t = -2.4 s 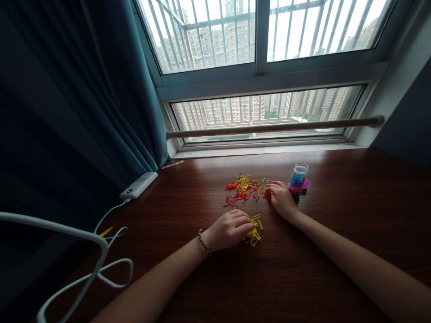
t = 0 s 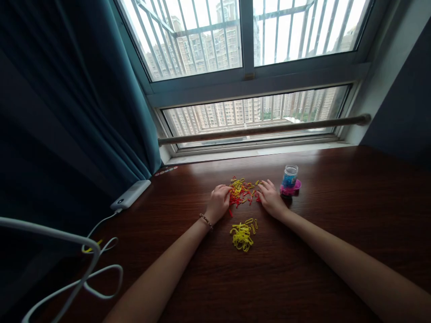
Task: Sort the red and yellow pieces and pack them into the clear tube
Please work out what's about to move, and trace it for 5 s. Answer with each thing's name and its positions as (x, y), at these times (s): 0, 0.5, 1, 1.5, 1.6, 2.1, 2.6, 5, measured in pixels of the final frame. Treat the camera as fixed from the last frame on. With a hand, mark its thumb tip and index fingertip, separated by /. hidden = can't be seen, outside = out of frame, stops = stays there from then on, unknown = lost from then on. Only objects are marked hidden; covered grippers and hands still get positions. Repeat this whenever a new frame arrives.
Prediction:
left hand: (229, 194)/(234, 191) (226, 194)/(233, 192) (229, 195)/(232, 196) (244, 207)/(244, 208) (248, 217)/(249, 218) (237, 197)/(239, 193) (234, 194)/(233, 193) (228, 190)/(230, 188)
right hand: (258, 192)/(256, 186) (257, 193)/(251, 194) (247, 208)/(240, 206) (252, 196)/(248, 200) (257, 191)/(252, 196) (247, 205)/(244, 217) (257, 192)/(252, 193) unknown

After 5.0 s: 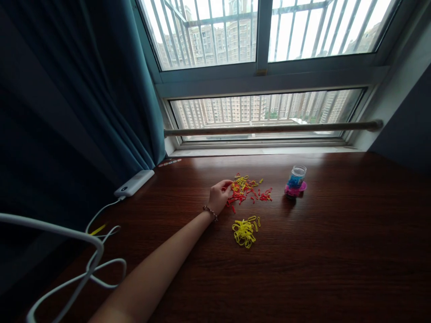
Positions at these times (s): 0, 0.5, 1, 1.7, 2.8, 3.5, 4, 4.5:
yellow paper clip: hidden hidden hidden hidden (257, 183) (241, 211) (249, 215) (249, 215)
left hand: (232, 186)/(234, 184) (233, 186)/(234, 184) (257, 223)/(257, 222) (230, 189)/(235, 187) (243, 199)/(244, 200) (235, 189)/(236, 188) (232, 192)/(238, 193) (229, 191)/(237, 188)

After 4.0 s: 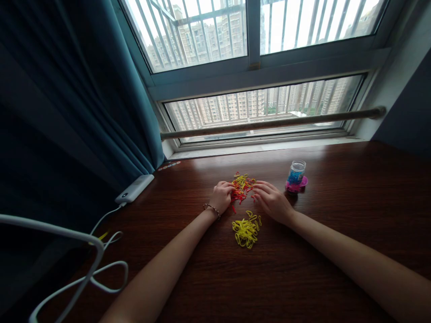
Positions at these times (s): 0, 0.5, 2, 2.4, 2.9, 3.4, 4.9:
left hand: (232, 191)/(238, 193) (228, 191)/(236, 187) (234, 189)/(235, 188) (246, 205)/(247, 206) (238, 191)/(240, 194) (242, 195)/(246, 195) (252, 210)/(251, 213)
right hand: (256, 195)/(250, 191) (256, 193)/(254, 186) (256, 195)/(249, 189) (253, 193)/(252, 188) (251, 197)/(250, 188) (254, 193)/(254, 191) (255, 183)/(250, 182)

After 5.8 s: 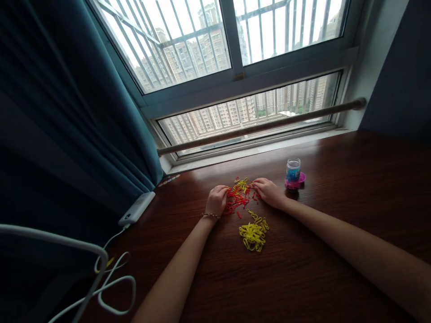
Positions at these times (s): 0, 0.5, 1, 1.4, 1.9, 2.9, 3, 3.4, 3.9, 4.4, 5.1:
yellow paper clip: hidden (253, 184) (251, 211) hidden hidden hidden hidden hidden hidden hidden hidden
left hand: (227, 193)/(231, 191) (230, 194)/(225, 197) (229, 192)/(228, 195) (237, 194)/(237, 196) (246, 202)/(247, 199) (238, 198)/(238, 199) (238, 198)/(238, 199) (231, 192)/(232, 192) (249, 212)/(249, 209) (233, 199)/(241, 195) (230, 199)/(239, 195)
right hand: (255, 188)/(251, 187) (257, 186)/(252, 185) (254, 210)/(250, 208) (249, 198)/(246, 200) (248, 200)/(243, 191) (252, 190)/(244, 185) (251, 187)/(244, 184) (254, 209)/(250, 215) (250, 189)/(243, 188) (246, 197)/(241, 190) (249, 190)/(242, 186)

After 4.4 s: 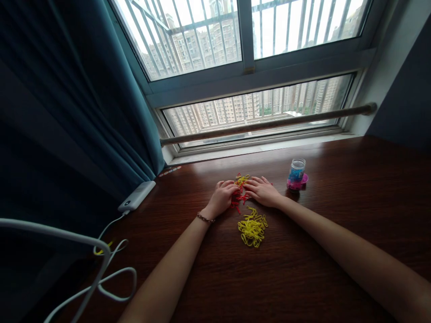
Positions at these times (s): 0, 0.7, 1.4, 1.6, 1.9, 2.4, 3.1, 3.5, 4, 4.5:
yellow paper clip: hidden hidden (247, 177) (246, 178) (251, 208) hidden hidden hidden hidden hidden
left hand: (233, 194)/(241, 191) (230, 194)/(240, 191) (230, 194)/(240, 191) (228, 190)/(237, 186) (227, 185)/(230, 181) (227, 185)/(226, 184) (227, 183)/(228, 184) (235, 187)/(231, 189) (241, 193)/(244, 194) (231, 189)/(235, 183)
right hand: (246, 193)/(242, 186) (250, 187)/(243, 183) (256, 176)/(247, 177) (256, 173)/(247, 180) (253, 193)/(252, 206) (254, 196)/(251, 207) (253, 194)/(249, 203) (253, 183)/(249, 194) (256, 179)/(253, 182) (243, 178)/(238, 179)

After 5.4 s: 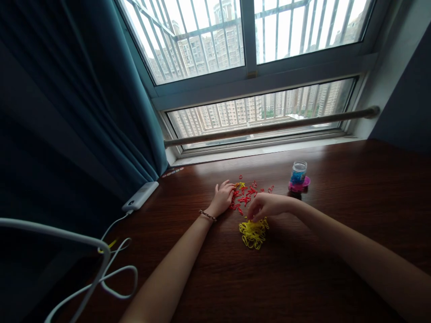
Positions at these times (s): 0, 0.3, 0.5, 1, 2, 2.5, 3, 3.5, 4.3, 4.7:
small bunch of yellow paper clips: hidden (234, 188) (233, 189) (264, 223) hidden hidden hidden hidden hidden hidden
yellow paper clip: hidden hidden hidden hidden (239, 184) (240, 184) (240, 184) (241, 184) (250, 199) (247, 210)
left hand: (233, 192)/(238, 190) (231, 190)/(235, 186) (231, 188)/(232, 187) (267, 233)/(268, 232) (229, 189)/(233, 186) (241, 197)/(241, 197) (237, 190)/(240, 186) (236, 189)/(241, 188) (233, 188)/(233, 191) (238, 190)/(237, 194)
right hand: (254, 223)/(248, 222) (254, 217)/(249, 216) (249, 203)/(248, 206) (242, 184)/(240, 183) (248, 193)/(246, 192) (244, 183)/(239, 183) (246, 185)/(241, 188) (244, 184)/(240, 186) (255, 200)/(251, 202) (252, 209)/(249, 212)

